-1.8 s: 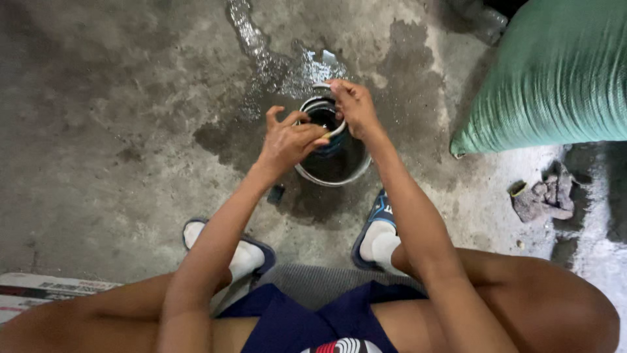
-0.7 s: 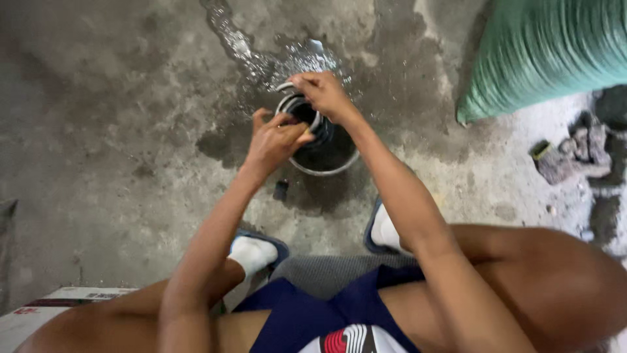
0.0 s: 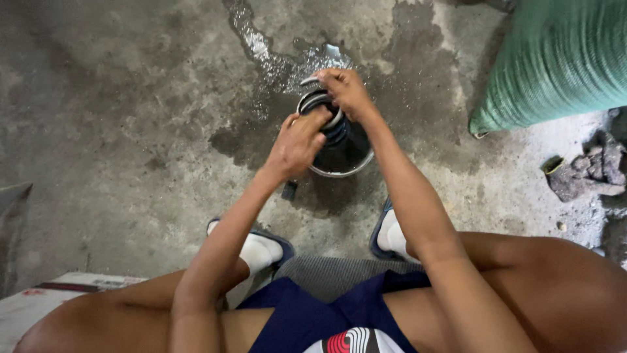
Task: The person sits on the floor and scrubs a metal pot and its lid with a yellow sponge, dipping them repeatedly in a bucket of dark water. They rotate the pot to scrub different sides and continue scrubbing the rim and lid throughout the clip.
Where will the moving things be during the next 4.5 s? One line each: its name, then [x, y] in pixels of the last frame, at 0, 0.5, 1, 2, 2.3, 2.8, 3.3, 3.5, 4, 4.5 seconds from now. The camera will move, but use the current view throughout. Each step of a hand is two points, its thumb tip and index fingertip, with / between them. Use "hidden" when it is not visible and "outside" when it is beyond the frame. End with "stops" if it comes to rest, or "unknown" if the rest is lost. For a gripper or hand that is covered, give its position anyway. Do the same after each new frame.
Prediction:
metal coil spring: [324, 113] [321, 107] [319, 102] [323, 107] [321, 109] [324, 107] [320, 108] [311, 117] [313, 118] [319, 123]
yellow sponge with dark scouring side: [330, 122] [335, 117] hidden hidden [314, 124] [316, 123] hidden hidden hidden hidden
left hand: [320, 136]/[326, 116] [337, 123]/[334, 116] [337, 120]/[332, 117] [328, 127]/[323, 117] [317, 131]/[315, 119] [320, 128]/[318, 118] [333, 133]/[327, 130] [335, 132]/[325, 131] [342, 163]/[340, 165] [360, 172]/[358, 163]
right hand: [317, 71]/[309, 77] [315, 68]/[308, 70] [322, 68]/[316, 69] [323, 72]/[316, 75] [321, 74]/[314, 78] [325, 72]/[317, 75] [318, 74]/[310, 78] [300, 89]/[293, 94] [320, 77]/[313, 75] [346, 99]/[329, 108]

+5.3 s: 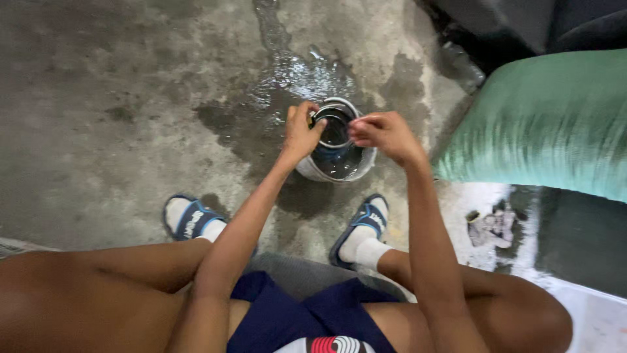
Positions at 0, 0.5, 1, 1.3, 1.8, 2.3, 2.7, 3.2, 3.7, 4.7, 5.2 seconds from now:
left hand: [323, 122]/[316, 109] [316, 110]/[315, 106] [313, 107]/[314, 101] [314, 105]/[316, 101] [313, 104]/[314, 100] [316, 104]/[317, 100] [317, 107]/[318, 102] [320, 109]/[323, 105] [307, 103]/[301, 97] [339, 88]/[339, 84] [342, 102]/[338, 99]
right hand: [359, 124]/[353, 126] [338, 155]/[332, 149] [343, 159]/[337, 165] [356, 129]/[350, 134] [340, 173]/[342, 169] [362, 125]/[354, 122] [356, 129]/[361, 117] [336, 90]/[329, 94] [343, 98]/[340, 89] [355, 102]/[348, 95] [358, 103]/[351, 95]

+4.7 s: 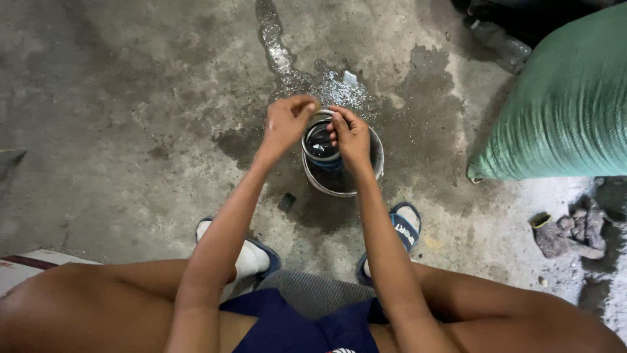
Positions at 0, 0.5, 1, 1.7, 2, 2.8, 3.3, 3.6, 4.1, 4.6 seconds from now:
metal coil spring: [322, 140] [325, 141] [325, 140] [323, 140] [321, 145] [318, 146] [320, 146] [319, 145] [320, 150] [311, 152]
yellow sponge with dark scouring side: [312, 107] [321, 113] [312, 115] [301, 117] [287, 106] [307, 117] [319, 123] [309, 127] [274, 113] [357, 125]
left hand: [311, 105]/[313, 101] [320, 117]/[317, 115] [318, 108]/[314, 109] [311, 102]/[313, 118] [281, 89]/[284, 98] [319, 121]/[315, 122] [323, 107]/[314, 118] [317, 117]/[315, 116] [266, 96]/[270, 100] [310, 104]/[318, 102]
right hand: [334, 114]/[329, 108] [336, 116]/[331, 109] [335, 116]/[329, 110] [335, 115]/[329, 109] [341, 114]/[330, 110] [340, 118]/[330, 118] [342, 116]/[330, 117] [339, 118]/[328, 119] [343, 124]/[342, 115] [356, 119]/[358, 107]

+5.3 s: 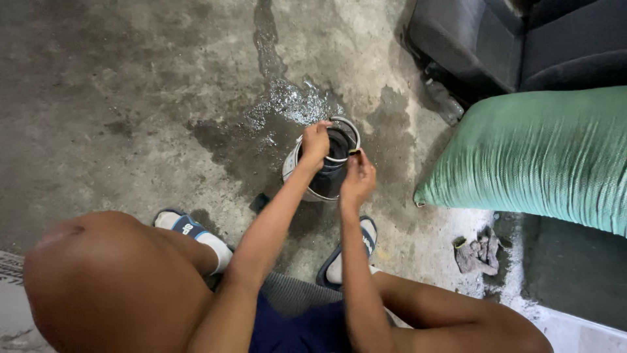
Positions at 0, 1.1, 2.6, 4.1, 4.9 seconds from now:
metal coil spring: [338, 145] [316, 158] [346, 148] [352, 146] [353, 153]
yellow sponge with dark scouring side: [355, 154] hidden [351, 162] [362, 153] [362, 143]
left hand: [323, 119]/[334, 121] [332, 138]/[323, 129] [333, 134]/[334, 128] [343, 129]/[345, 125] [344, 129]/[344, 126]
right hand: [353, 158]/[359, 150] [338, 185]/[332, 184] [363, 155]/[368, 152] [372, 144]/[374, 141] [371, 134]/[370, 132]

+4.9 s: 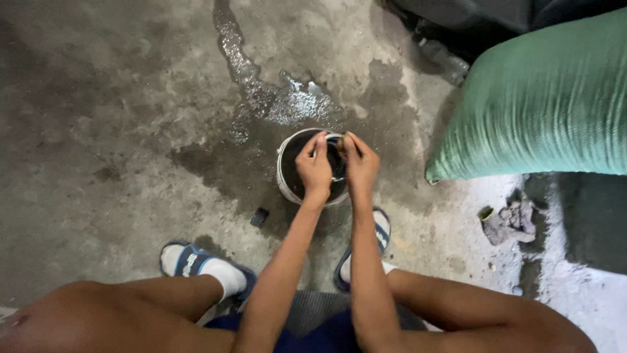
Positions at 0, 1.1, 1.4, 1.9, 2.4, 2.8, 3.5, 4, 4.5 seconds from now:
metal coil spring: [335, 157] [330, 146] [326, 153] [321, 144] [316, 144] [324, 147] [316, 143] [322, 152] [312, 149]
yellow sponge with dark scouring side: [341, 145] [340, 166] [344, 147] [335, 137] [321, 125] [338, 145] [323, 154] [338, 156] [314, 127]
left hand: [319, 134]/[321, 129] [313, 134]/[312, 124] [325, 161]/[319, 162] [323, 110]/[318, 115] [315, 112]/[311, 118] [324, 114]/[319, 121] [310, 112]/[304, 121] [306, 134]/[302, 136] [296, 123]/[296, 126]
right hand: [349, 135]/[348, 131] [340, 168]/[337, 165] [347, 142]/[340, 148] [342, 136]/[340, 134] [325, 116]/[318, 125] [338, 149]/[337, 144] [323, 161]/[317, 156] [342, 157]/[332, 157] [323, 128]/[315, 133]

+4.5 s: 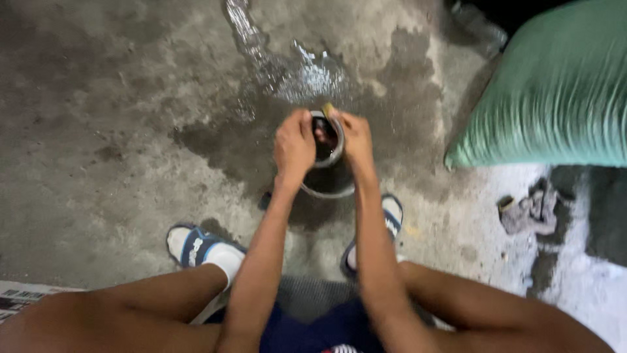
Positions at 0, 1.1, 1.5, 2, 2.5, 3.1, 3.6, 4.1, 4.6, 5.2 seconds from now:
metal coil spring: [324, 140] [312, 135] [310, 136] [309, 137] [313, 133] [312, 137] [311, 137] [307, 140] stops
yellow sponge with dark scouring side: [328, 113] [337, 141] [336, 130] [332, 140] hidden hidden [351, 149] [352, 153] [353, 152] [358, 140]
left hand: [308, 111]/[308, 114] [317, 105]/[306, 112] [315, 105]/[308, 110] [313, 105]/[303, 114] [313, 105]/[300, 113] [311, 112]/[299, 120] [309, 113]/[298, 122] [261, 103]/[288, 105] [263, 61]/[246, 71] [158, 243]/[151, 220]
right hand: [338, 115]/[328, 120] [336, 144]/[327, 147] [337, 136]/[329, 133] [337, 144]/[323, 138] [339, 134]/[320, 135] [332, 184]/[336, 180] [359, 155]/[350, 149] [363, 140]/[348, 138] [363, 142]/[358, 133] [372, 133]/[366, 120]

